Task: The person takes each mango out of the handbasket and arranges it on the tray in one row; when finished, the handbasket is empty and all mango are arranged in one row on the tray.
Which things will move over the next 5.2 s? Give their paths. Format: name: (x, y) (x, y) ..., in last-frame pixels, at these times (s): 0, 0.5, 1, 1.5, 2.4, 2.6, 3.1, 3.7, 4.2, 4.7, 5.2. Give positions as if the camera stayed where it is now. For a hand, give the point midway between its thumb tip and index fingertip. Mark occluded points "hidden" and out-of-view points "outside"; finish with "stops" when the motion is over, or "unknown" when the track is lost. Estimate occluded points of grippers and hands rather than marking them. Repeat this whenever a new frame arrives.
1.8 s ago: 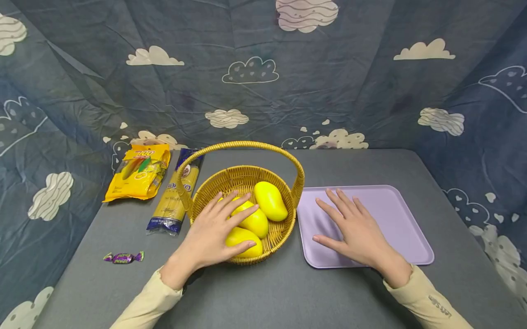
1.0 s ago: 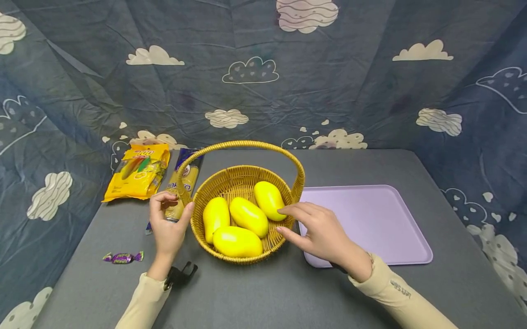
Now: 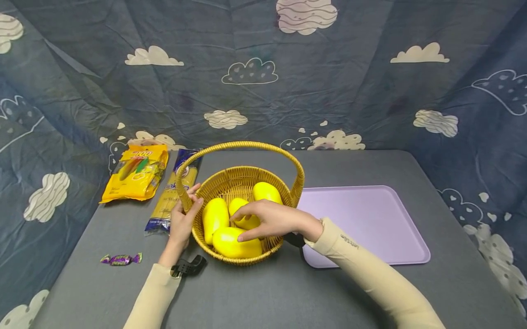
yellow mango: (236, 243) (237, 243) (237, 242) (237, 243) (236, 239) (236, 236) (238, 229) (245, 213) (259, 209) (285, 206) (310, 203)
right hand: (244, 229) (239, 235) (237, 238) (236, 238) (234, 232) (235, 229) (237, 222) (246, 205) (264, 201) (294, 197) (321, 192)

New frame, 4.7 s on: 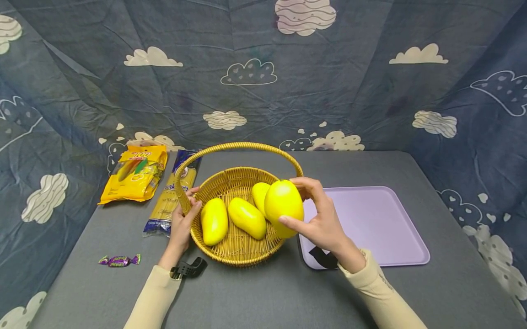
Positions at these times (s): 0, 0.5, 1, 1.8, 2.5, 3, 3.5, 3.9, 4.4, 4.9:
yellow mango: (284, 207) (309, 204) (327, 198) (323, 208) (315, 216) stops
right hand: (293, 198) (320, 193) (341, 187) (332, 193) (321, 199) (319, 203) (318, 202) (320, 201) (323, 201) (328, 200)

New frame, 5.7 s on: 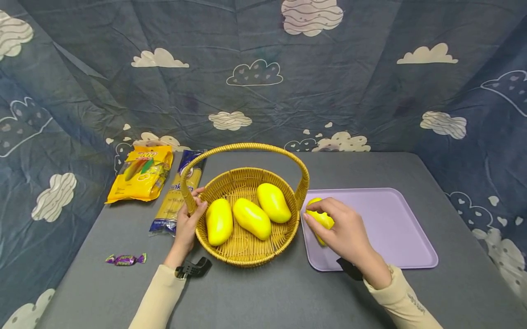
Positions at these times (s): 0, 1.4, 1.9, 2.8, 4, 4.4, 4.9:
right hand: (314, 214) (255, 208) (251, 209) (248, 214) (247, 215) (248, 213) (249, 207)

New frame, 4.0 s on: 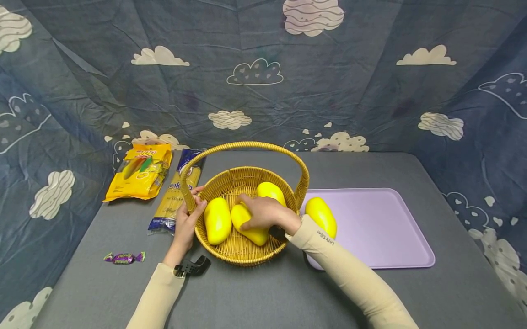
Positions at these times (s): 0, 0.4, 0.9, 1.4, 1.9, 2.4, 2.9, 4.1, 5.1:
yellow mango: (249, 225) (249, 222) (249, 218) (248, 209) (249, 203) (255, 204) (267, 210) (327, 203) (355, 194)
right hand: (247, 214) (248, 212) (248, 206) (250, 197) (254, 192) (262, 197) (277, 206) (345, 198) (368, 187)

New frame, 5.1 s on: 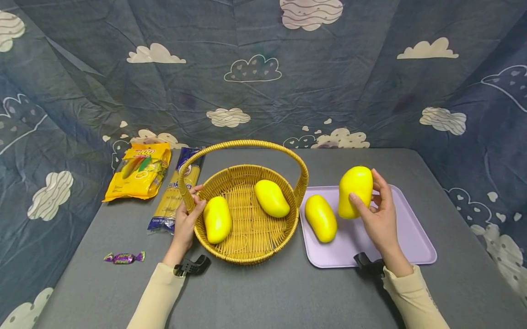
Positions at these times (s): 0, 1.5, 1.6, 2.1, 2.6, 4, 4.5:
yellow mango: (355, 192) (350, 210) (350, 211) (349, 213) stops
right hand: (368, 185) (359, 196) (359, 196) (357, 198) stops

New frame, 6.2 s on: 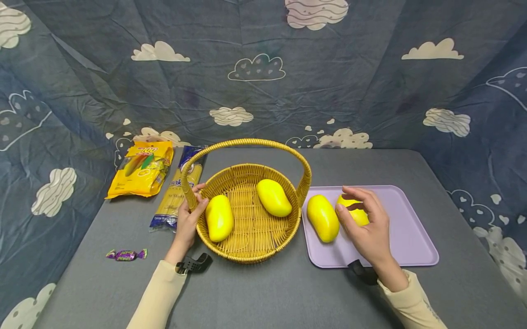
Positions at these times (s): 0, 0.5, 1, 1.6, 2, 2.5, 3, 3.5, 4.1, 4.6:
yellow mango: (274, 198) (274, 198) (274, 198) (274, 198) (271, 197) (271, 198) (266, 200) (262, 205) (262, 209) (261, 213)
right hand: (348, 199) (308, 198) (273, 194) (258, 187) (263, 184) (264, 185) (266, 191) (261, 197) (260, 204) (260, 205)

